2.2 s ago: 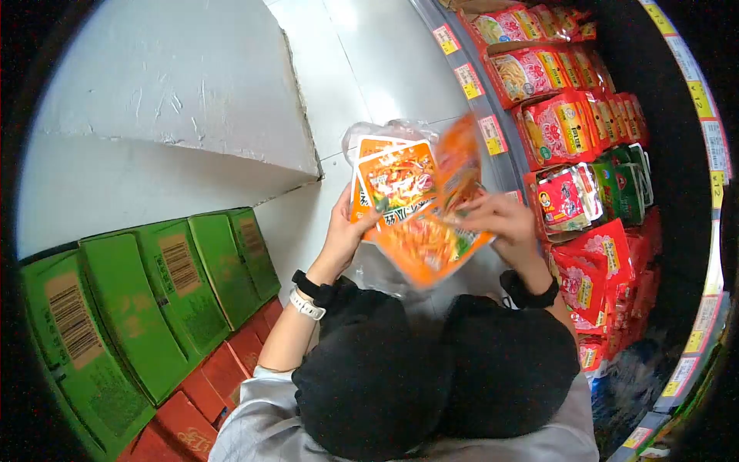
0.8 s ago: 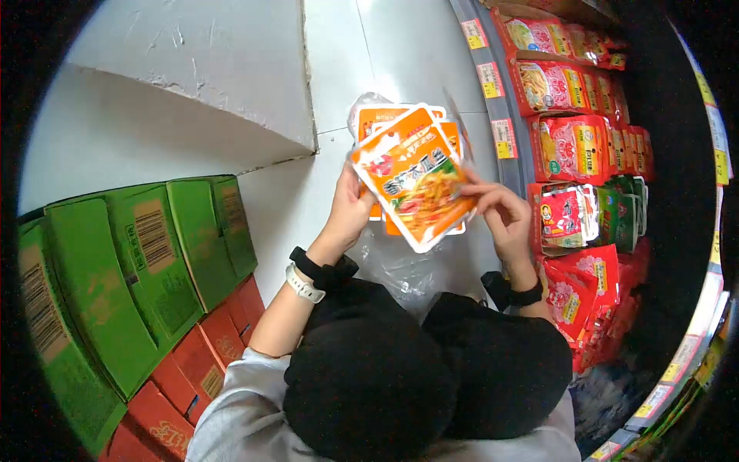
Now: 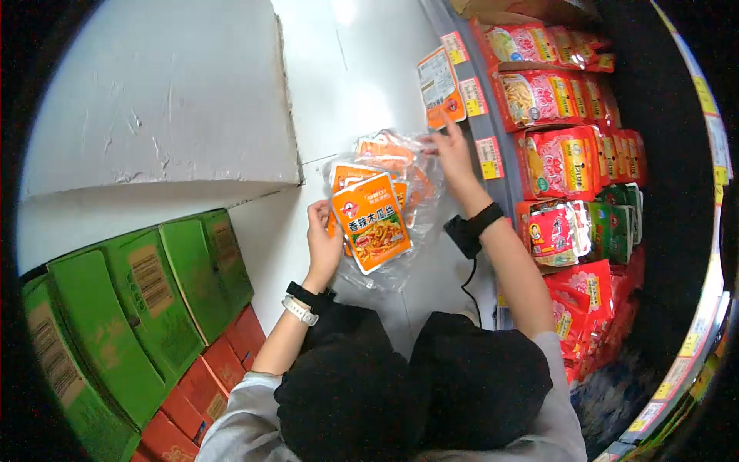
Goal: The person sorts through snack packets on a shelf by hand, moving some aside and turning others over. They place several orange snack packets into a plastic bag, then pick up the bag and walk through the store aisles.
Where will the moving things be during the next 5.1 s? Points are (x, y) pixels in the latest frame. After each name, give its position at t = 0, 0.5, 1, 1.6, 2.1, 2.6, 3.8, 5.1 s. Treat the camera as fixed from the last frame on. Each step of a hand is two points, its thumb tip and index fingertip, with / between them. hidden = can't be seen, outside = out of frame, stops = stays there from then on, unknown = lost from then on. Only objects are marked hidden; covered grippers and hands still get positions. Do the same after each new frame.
stack of orange snack packets: (369, 219) (370, 230) (361, 227) (385, 230) (432, 226) (393, 282) (444, 257) (489, 242)
orange snack packet: (440, 87) (394, 218) (382, 233) (391, 241) hidden hidden hidden hidden
left hand: (335, 222)/(328, 203) (312, 213)/(333, 206) (379, 263)/(365, 256) (355, 244)/(344, 215) (363, 246)/(343, 234) (390, 256)/(389, 247) (360, 233)/(346, 222) (368, 283)/(381, 188)
right hand: (433, 138)/(436, 115) (437, 204)/(430, 206) (392, 234)/(400, 198) (404, 237)/(414, 211) (449, 239)/(454, 222) (415, 283)/(408, 269) (452, 255)/(464, 232) (513, 247)/(515, 227)

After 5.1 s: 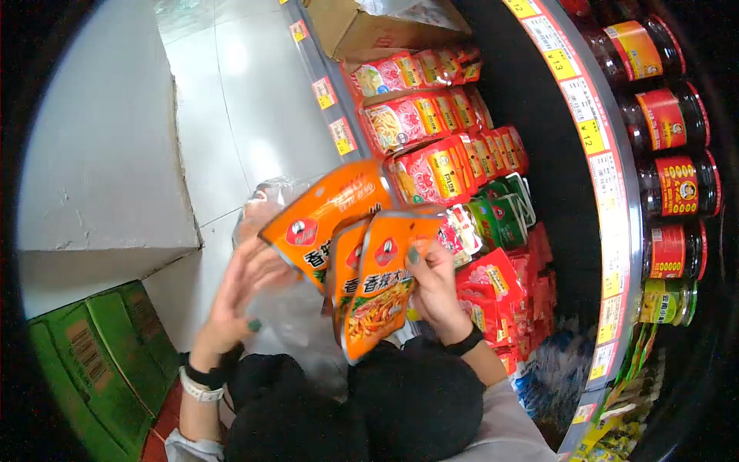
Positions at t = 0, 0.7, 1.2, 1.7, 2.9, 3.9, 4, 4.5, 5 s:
stack of orange snack packets: (364, 263) (297, 243) (234, 209) (250, 194) (296, 167) (324, 181) (320, 179) (305, 176) (306, 173)
bunch of red and yellow snack packets: (421, 118) (421, 118) (421, 118) (421, 118) (418, 121) (417, 116) (415, 114) (393, 117) (408, 127)
left hand: (261, 319)/(261, 237) (303, 272)/(272, 230) (232, 236)/(198, 185) (238, 216)/(205, 169) (286, 181)/(256, 148) (309, 196)/(289, 159) (305, 195)/(285, 159) (297, 191)/(280, 156) (300, 186)/(282, 154)
right hand: (390, 262)/(388, 244) (318, 227)/(327, 200) (471, 98)/(472, 88) (474, 115)/(479, 109) (477, 116)/(485, 115) (455, 90)/(456, 101) (449, 90)/(449, 102) (429, 91)/(428, 92) (486, 116)/(482, 115)

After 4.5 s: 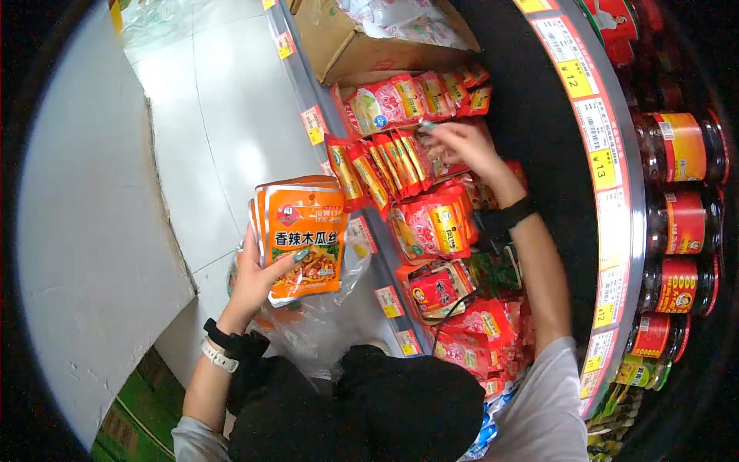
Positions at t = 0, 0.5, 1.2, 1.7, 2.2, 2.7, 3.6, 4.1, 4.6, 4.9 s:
stack of orange snack packets: (300, 239) (301, 237) (304, 236) (309, 234) (324, 225) (376, 214) (308, 218) (278, 223) (281, 234) (291, 236)
bunch of red and yellow snack packets: (393, 162) (407, 162) (409, 159) (408, 160) (418, 157) (414, 147) (417, 155) (413, 156) (419, 153) (411, 159)
left hand: (293, 259)/(271, 214) (296, 256)/(273, 213) (297, 255)/(273, 210) (304, 252)/(280, 209) (316, 243)/(292, 202) (373, 236)/(355, 193) (306, 240)/(293, 214) (279, 248)/(269, 218) (280, 256)/(271, 222) (289, 258)/(278, 223)
right hand: (433, 132)/(431, 129) (491, 150)/(486, 146) (470, 146)/(475, 148) (462, 148)/(477, 143) (469, 143)/(482, 129) (448, 140)/(451, 121) (436, 142)/(473, 117) (426, 164)/(449, 150) (446, 154)/(467, 152) (447, 159)/(462, 136)

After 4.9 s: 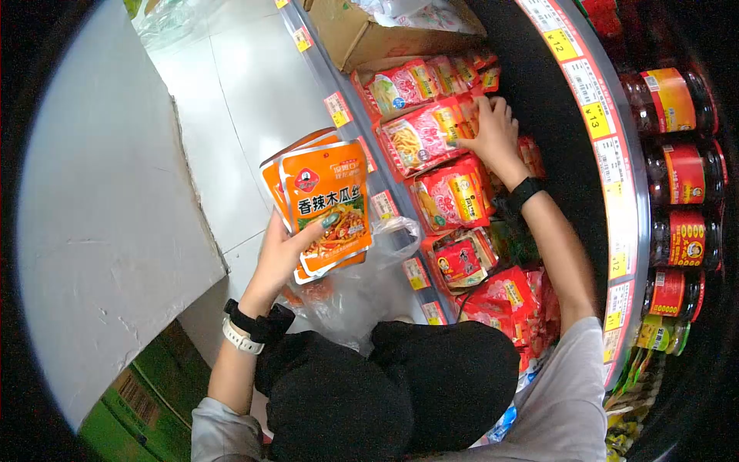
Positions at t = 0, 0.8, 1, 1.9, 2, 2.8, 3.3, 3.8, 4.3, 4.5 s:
stack of orange snack packets: (322, 204) (369, 210) (371, 214) (403, 202) (404, 203) (394, 196) (381, 168) (436, 135) (435, 130) (429, 134)
bunch of red and yellow snack packets: (430, 134) (448, 124) (448, 121) (455, 119) (454, 119) (449, 131) (490, 104) stops
left hand: (320, 223)/(309, 193) (335, 219)/(348, 192) (335, 207)/(359, 185) (379, 187)/(398, 173) (379, 186)/(399, 171) (365, 192)/(388, 170) (362, 175)/(356, 135) (396, 181)/(399, 141) (398, 187)/(412, 151) (400, 183)/(410, 149)
right hand: (462, 133)/(474, 111) (428, 159)/(417, 157) (433, 152)/(421, 148) (406, 150)/(404, 141) (406, 158)/(404, 149) (424, 106)/(424, 117) (395, 178)/(399, 146) (450, 132)/(445, 117) (453, 131)/(448, 106) (450, 132)/(451, 106)

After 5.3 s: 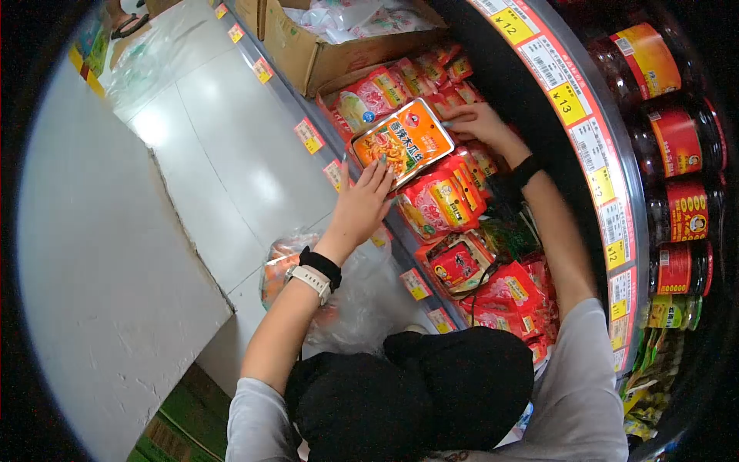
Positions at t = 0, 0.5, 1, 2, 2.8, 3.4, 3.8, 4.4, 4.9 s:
clear plastic bag of orange packets: (341, 295) (341, 295) (341, 295) (341, 295) (341, 295) (341, 295) (341, 295) (341, 295) (321, 291)
right hand: (448, 127)/(445, 117) (450, 117)/(456, 114) (467, 111)/(471, 106) (461, 105)/(477, 95) (466, 113)/(470, 111) (471, 96)/(477, 85) (443, 127)/(446, 120) (412, 134)/(407, 122) (363, 305)/(345, 300)

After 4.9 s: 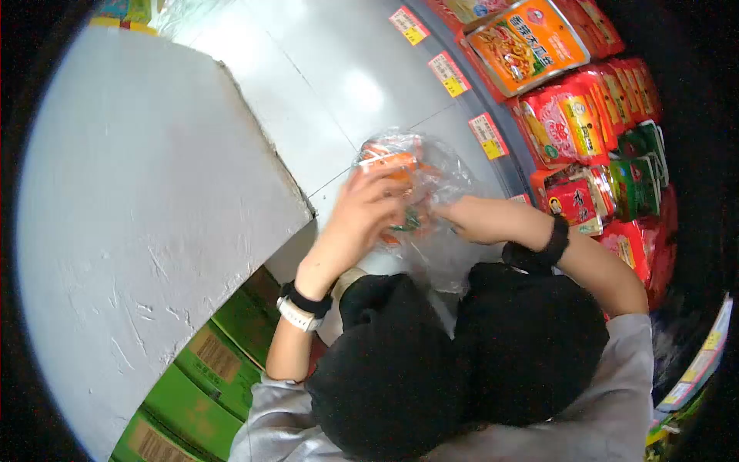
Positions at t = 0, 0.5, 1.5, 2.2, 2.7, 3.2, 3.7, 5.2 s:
stack of orange snack packets: (528, 44) (528, 44) (521, 41) (521, 42) (469, 163) (481, 137) (490, 148) (506, 116)
orange snack packet: hidden hidden hidden hidden (556, 19) (527, 40) (503, 90) hidden
clear plastic bag of orange packets: (416, 202) (417, 194) (451, 182) (445, 213) stops
bunch of red and yellow snack packets: (595, 25) (595, 25) (595, 25) (595, 25) (595, 25) (595, 25) (595, 25) (540, 34)
left hand: (397, 226)/(403, 216) (426, 234)/(431, 211) (429, 126)/(440, 93) (413, 82)/(417, 56) (480, 132)/(468, 62) (473, 157)/(475, 124) (479, 158)/(488, 121) (497, 137)/(495, 84)
right hand: (462, 226)/(442, 217) (476, 168)/(441, 138) (552, 45)/(563, 15) (544, 39)/(559, 20) (529, 158)/(515, 127) (555, 36)/(561, 20) (556, 77)/(556, 73) (556, 22)/(544, 24)

